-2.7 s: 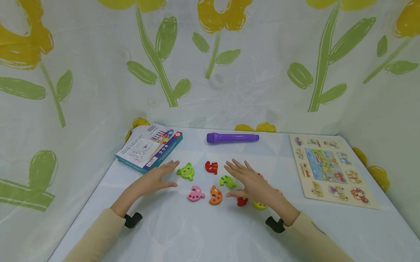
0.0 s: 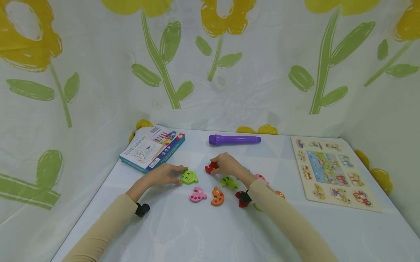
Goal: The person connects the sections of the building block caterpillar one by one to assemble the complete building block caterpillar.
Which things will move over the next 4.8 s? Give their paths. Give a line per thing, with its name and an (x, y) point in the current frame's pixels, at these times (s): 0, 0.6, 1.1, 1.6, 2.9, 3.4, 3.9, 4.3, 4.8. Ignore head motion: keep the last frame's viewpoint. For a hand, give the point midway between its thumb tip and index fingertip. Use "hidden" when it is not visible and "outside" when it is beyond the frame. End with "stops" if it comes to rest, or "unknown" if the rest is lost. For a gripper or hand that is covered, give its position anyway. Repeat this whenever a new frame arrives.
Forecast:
red caterpillar body block: (212, 167) (210, 176) (206, 178) (204, 178) (203, 180) (203, 180) (202, 181) stops
left hand: (184, 177) (185, 177) (186, 176) (187, 176) (188, 175) (187, 174) (188, 174) (192, 173) (197, 173)
right hand: (209, 168) (206, 176) (203, 179) (200, 179) (199, 181) (204, 178) (213, 185) (215, 194) (214, 198)

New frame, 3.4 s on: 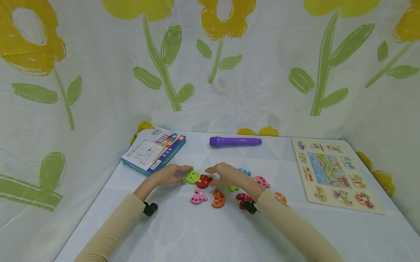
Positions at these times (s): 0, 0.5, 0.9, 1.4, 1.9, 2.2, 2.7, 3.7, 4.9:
orange dotted caterpillar block: (218, 199) (218, 199) (218, 199) (218, 200) (218, 197) (218, 192) (213, 187) (209, 185) (209, 185)
left hand: (188, 176) (189, 175) (193, 175) (198, 175) (198, 176) stops
right hand: (205, 180) (214, 187) (216, 195) (215, 199) (215, 196) (214, 191) (210, 186) (207, 185) (206, 187)

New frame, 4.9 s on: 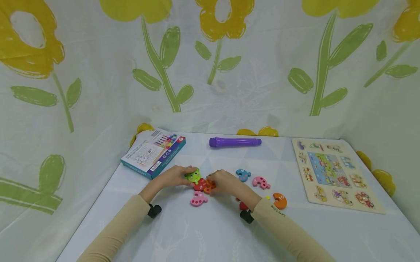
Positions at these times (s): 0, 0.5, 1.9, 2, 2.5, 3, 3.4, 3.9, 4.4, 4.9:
orange dotted caterpillar block: (209, 186) (209, 187) (207, 186) (207, 186) (205, 187) (205, 189) (204, 189) (203, 190) (201, 193) (198, 195)
pink dotted caterpillar block: (198, 199) (198, 199) (204, 203) (206, 203) (216, 199) (216, 197) (216, 197) (217, 196) (217, 195) (211, 191)
right hand: (206, 188) (207, 188) (210, 213) (212, 213) (220, 208) (221, 202) (219, 202) (215, 198) (214, 197) (206, 193)

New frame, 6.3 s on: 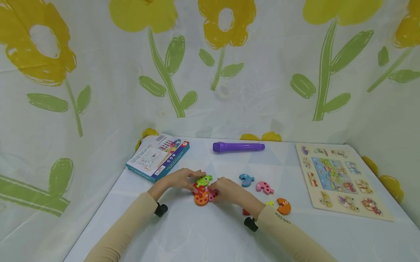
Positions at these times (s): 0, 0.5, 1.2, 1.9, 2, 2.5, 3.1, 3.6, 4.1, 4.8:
green striped caterpillar block: (231, 189) (231, 189) (231, 189) (232, 189) (232, 189) (231, 190) (230, 190) (226, 188) (222, 187) (219, 189)
right hand: (208, 197) (208, 198) (221, 193) (230, 192) (231, 192) (231, 193) (228, 193) (224, 189) (220, 189) (217, 192)

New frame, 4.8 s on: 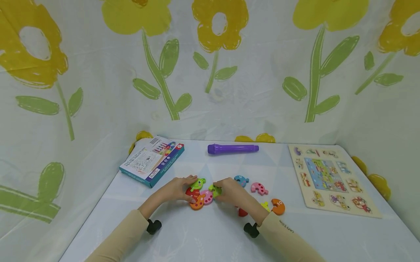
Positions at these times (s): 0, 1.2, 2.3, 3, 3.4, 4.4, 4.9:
right hand: (212, 193) (213, 195) (231, 189) (239, 184) (239, 183) (239, 184) (237, 187)

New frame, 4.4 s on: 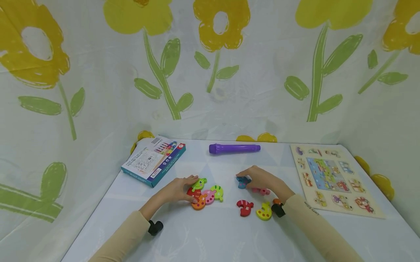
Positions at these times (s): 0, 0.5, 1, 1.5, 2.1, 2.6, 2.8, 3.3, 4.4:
blue caterpillar body block: (243, 182) (242, 185) (241, 187) (237, 194) (231, 200) (226, 201) (225, 201) stops
right hand: (240, 184) (239, 187) (238, 189) (233, 195) (227, 201) (223, 201) stops

